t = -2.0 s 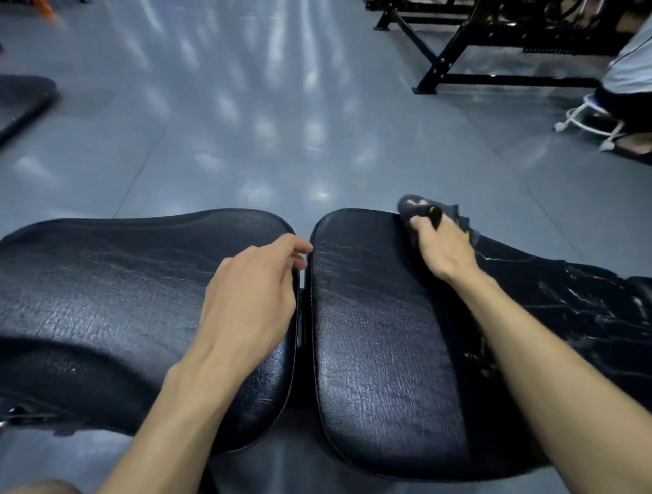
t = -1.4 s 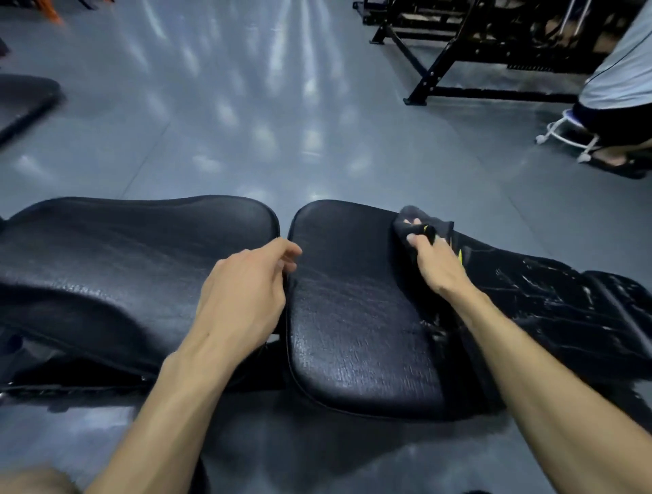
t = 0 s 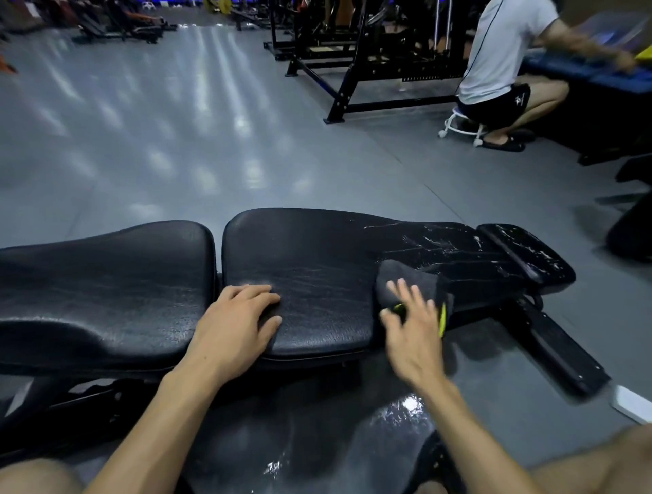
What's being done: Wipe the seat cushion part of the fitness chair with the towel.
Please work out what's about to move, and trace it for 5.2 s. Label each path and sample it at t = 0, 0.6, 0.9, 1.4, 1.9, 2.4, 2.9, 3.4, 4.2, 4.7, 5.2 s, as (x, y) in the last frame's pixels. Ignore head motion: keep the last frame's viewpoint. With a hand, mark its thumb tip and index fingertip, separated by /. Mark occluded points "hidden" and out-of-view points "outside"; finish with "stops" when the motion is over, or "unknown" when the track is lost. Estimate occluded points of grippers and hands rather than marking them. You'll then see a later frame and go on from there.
grey and yellow towel: (412, 289) (371, 306) (438, 273) (450, 262) (414, 280) (375, 241) (364, 229) (364, 230) (407, 217) (449, 244) (473, 249)
left hand: (279, 313)/(278, 291) (284, 315)/(278, 297) (284, 300)/(285, 291) (317, 274)/(322, 270) (323, 275)/(324, 272) (325, 273)/(316, 262) (317, 273)/(311, 262) (317, 274)/(311, 263) (318, 273)/(312, 262) (320, 273)/(311, 264) (392, 269)/(391, 252)
right hand: (385, 311)/(389, 282) (351, 339)/(351, 295) (406, 279)/(420, 258) (441, 283)/(436, 258) (403, 315)/(390, 277) (366, 269)/(352, 239) (353, 256)/(342, 226) (357, 256)/(347, 226) (396, 234)/(394, 212) (436, 265)/(432, 239) (460, 272)/(457, 245)

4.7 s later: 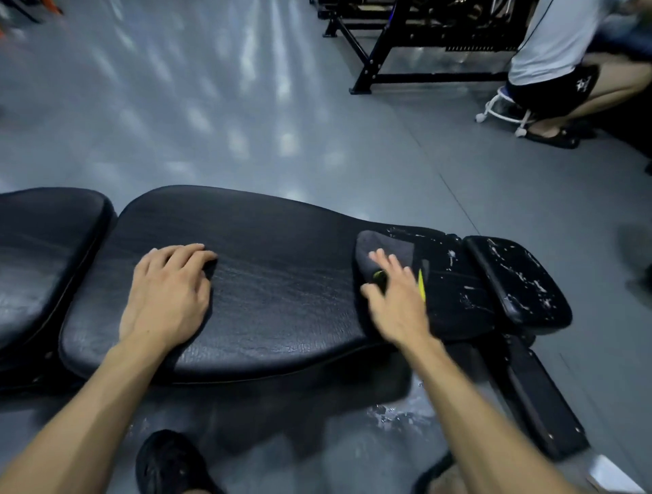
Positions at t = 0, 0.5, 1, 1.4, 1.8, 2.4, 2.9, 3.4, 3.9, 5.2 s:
grey and yellow towel: (389, 261) (420, 271) (434, 281) (436, 247) (413, 219) (355, 221) (404, 265) (435, 220) (444, 225) (446, 298)
left hand: (199, 277)/(206, 261) (308, 281)/(315, 260) (329, 281)/(328, 267) (329, 281)/(327, 266) (328, 279)/(325, 265) (327, 278)/(327, 265) (350, 268)/(348, 259) (354, 268)/(353, 256) stops
right hand: (365, 284)/(372, 250) (395, 298)/(403, 263) (406, 304)/(417, 270) (411, 258)/(421, 236) (399, 229)/(408, 211) (345, 236)/(344, 215) (397, 292)/(390, 266) (431, 221)/(433, 228) (434, 234)/(446, 218) (416, 335)/(425, 290)

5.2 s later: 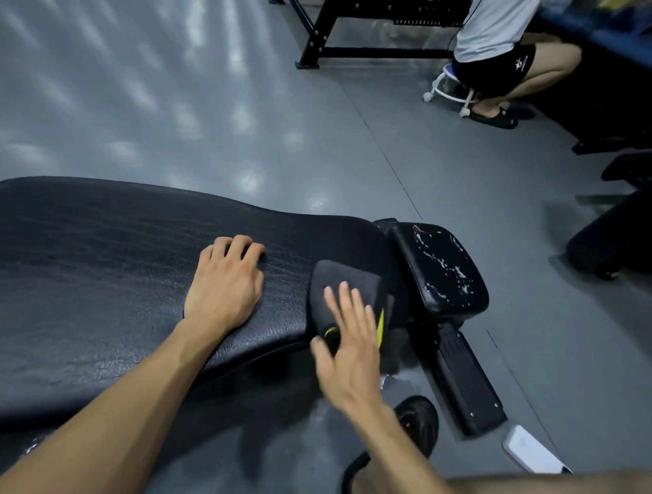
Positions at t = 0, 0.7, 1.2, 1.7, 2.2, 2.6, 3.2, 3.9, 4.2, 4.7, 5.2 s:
grey and yellow towel: (348, 297) (405, 315) (421, 358) (411, 274) (380, 223) (281, 196) (278, 202) (303, 213) (287, 211) (196, 187) (21, 174)
left hand: (254, 272)/(253, 258) (254, 271)/(253, 259) (253, 273)/(252, 259) (252, 270)/(253, 257) (251, 272)/(255, 256) (253, 272)/(257, 256) (256, 272)/(257, 259) (139, 276)/(163, 250) (104, 267)/(133, 249) (32, 249)/(79, 233) outside
right hand: (314, 341)/(328, 289) (419, 297)/(414, 313) (426, 332)/(418, 347) (412, 277)/(417, 293) (384, 226)/(392, 229) (282, 202)/(293, 211) (265, 209)/(269, 215) (290, 244)/(299, 212) (274, 213)/(286, 211) (191, 193)/(205, 194) (4, 184)/(39, 180)

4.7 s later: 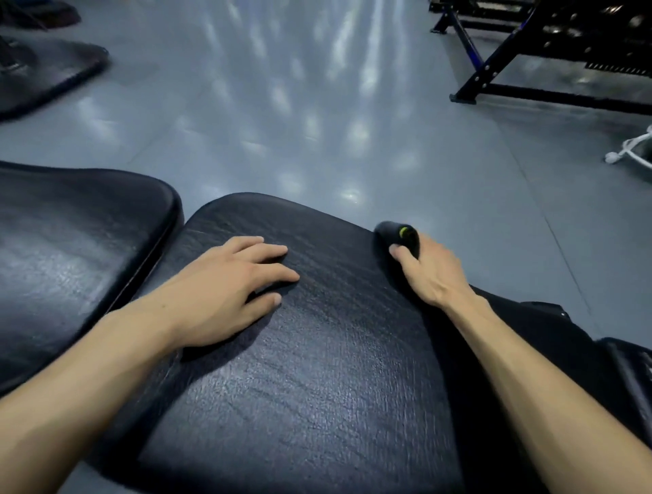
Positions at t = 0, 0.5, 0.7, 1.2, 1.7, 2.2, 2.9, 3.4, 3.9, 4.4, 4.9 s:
grey and yellow towel: (399, 239) (256, 192) (310, 199) (180, 194) (156, 219) (127, 264) (72, 364) (35, 415) outside outside (216, 450)
left hand: (280, 296)/(300, 274) (206, 249)/(230, 246) (170, 232)/(197, 234) (69, 220)/(108, 210) (28, 228)/(78, 215) outside/(55, 236) outside/(45, 298) outside/(41, 297) (16, 366)/(77, 353) (105, 362)/(148, 349) (119, 346)/(154, 338)
right hand: (396, 247)/(402, 247) (244, 201)/(262, 198) (303, 209)/(320, 221) (173, 203)/(208, 210) (135, 247)/(172, 253) (97, 303)/(134, 310) (66, 411)/(46, 381) outside/(51, 473) outside outside outside/(174, 408)

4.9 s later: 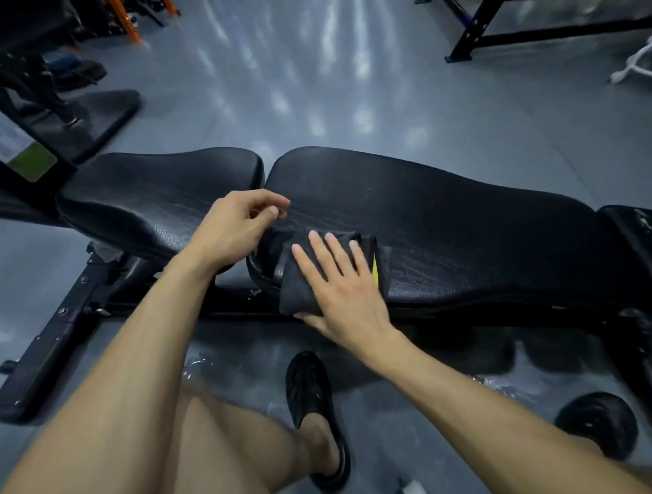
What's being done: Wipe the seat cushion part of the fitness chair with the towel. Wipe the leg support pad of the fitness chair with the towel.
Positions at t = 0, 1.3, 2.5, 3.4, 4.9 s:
grey and yellow towel: (330, 273) (540, 279) (623, 289) outside outside
left hand: (275, 207)/(290, 203) (393, 200)/(412, 200) (502, 220)/(513, 224) outside (601, 248)/(590, 238)
right hand: (303, 320)/(304, 248) (503, 308)/(522, 257) (619, 271)/outside outside outside

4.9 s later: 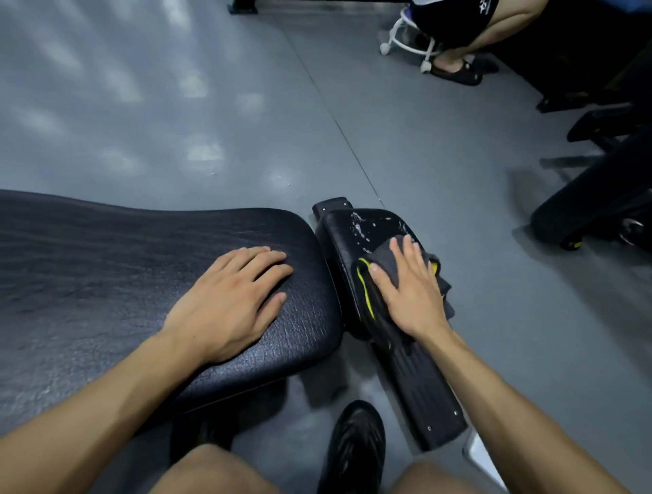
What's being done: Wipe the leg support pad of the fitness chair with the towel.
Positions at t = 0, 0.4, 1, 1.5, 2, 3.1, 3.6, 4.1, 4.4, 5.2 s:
grey and yellow towel: (399, 283) (389, 298) (361, 238) (379, 276) (369, 252) (423, 309) (369, 210) (391, 282) (397, 323) (432, 310)
right hand: (375, 264)/(397, 237) (358, 283)/(385, 250) (331, 216)/(353, 193) (348, 282)/(347, 244) (343, 255)/(350, 222) (435, 291)/(444, 282) (353, 189)/(360, 194) (367, 286)/(367, 259) (366, 339)/(383, 305) (444, 300)/(458, 304)

